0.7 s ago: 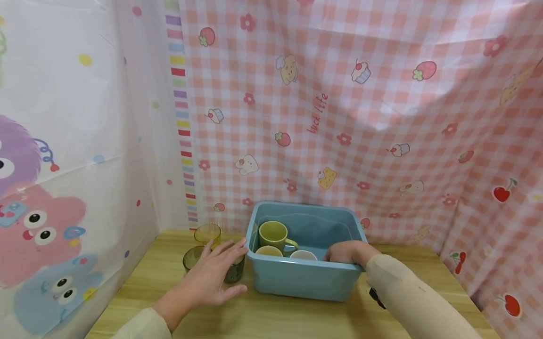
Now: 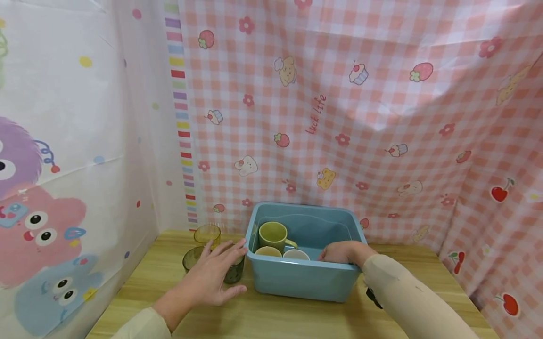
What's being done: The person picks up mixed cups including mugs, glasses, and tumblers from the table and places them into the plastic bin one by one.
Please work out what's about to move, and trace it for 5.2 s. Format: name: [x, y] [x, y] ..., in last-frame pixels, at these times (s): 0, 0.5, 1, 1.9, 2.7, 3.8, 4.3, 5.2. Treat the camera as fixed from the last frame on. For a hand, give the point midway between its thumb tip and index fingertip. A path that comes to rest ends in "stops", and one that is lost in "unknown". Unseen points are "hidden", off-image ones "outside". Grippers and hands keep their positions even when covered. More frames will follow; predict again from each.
right hand: [313, 264] [311, 256] [312, 250] [312, 238] [332, 228] [353, 240] [357, 247] [358, 249]

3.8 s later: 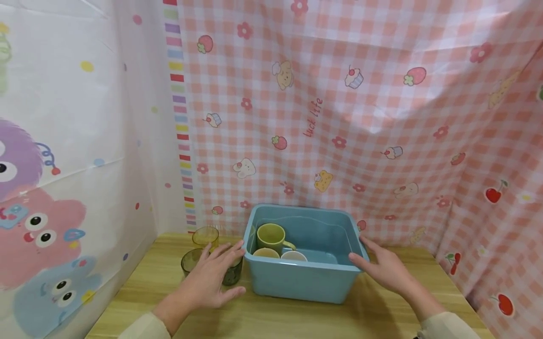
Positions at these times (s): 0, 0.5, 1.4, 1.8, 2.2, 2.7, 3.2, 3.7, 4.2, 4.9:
left hand: [246, 264] [246, 264] [247, 264] [247, 263] [247, 262] [231, 255] [236, 251] [238, 252] [237, 254] [236, 256]

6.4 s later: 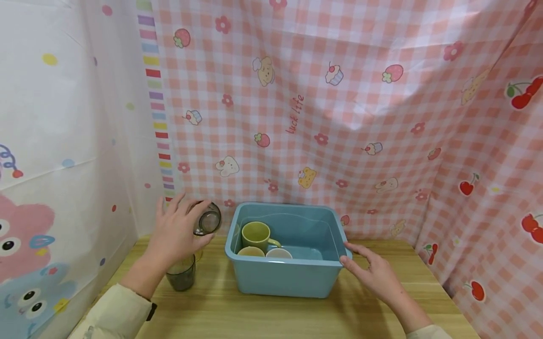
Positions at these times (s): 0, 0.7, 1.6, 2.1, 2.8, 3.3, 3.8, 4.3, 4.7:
dark blue-gray glass tumbler: [207, 218] [225, 203] [271, 202] [288, 213] [292, 222] [291, 227] [295, 233] [297, 235] [297, 239]
left hand: [213, 216] [231, 201] [275, 200] [290, 211] [293, 218] [291, 221] [295, 225] [295, 230] [293, 235]

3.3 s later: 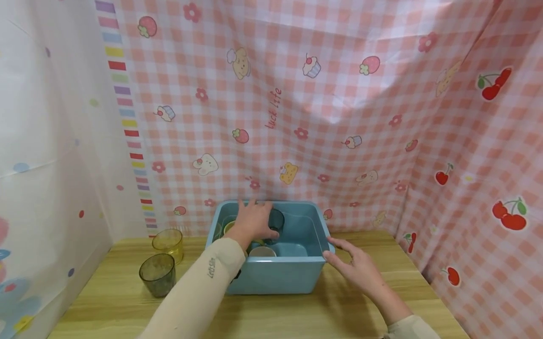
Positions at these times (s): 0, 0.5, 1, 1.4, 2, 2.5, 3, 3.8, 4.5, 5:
dark blue-gray glass tumbler: [274, 224] [278, 230] [280, 232] [281, 236] [277, 237] [276, 238] hidden hidden [266, 239] [266, 239]
left hand: [274, 218] [278, 222] [279, 227] [277, 233] [270, 234] [270, 231] [277, 230] [276, 227] [272, 220] [271, 215]

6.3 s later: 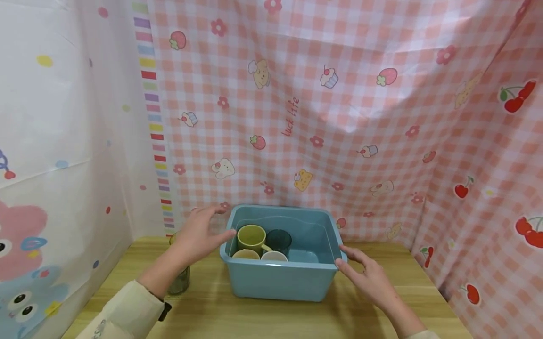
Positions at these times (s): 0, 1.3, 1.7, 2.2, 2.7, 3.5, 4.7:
left hand: [232, 218] [183, 254] [185, 257] stops

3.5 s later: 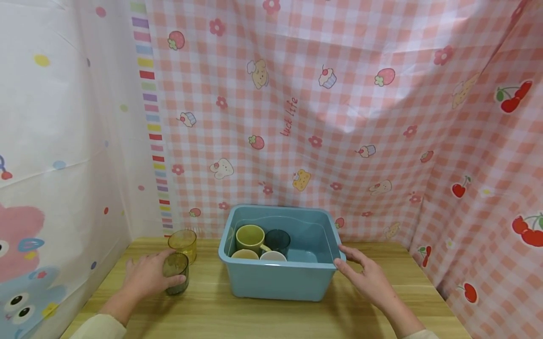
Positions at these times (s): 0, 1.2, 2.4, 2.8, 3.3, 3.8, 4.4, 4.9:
smoky gray glass tumbler: [176, 273] [176, 273] [174, 270] [173, 264] [173, 249] [179, 232] [193, 222] [206, 218]
left hand: [184, 259] [184, 259] [184, 257] [182, 253] [184, 239] [187, 223] [201, 215] [214, 211]

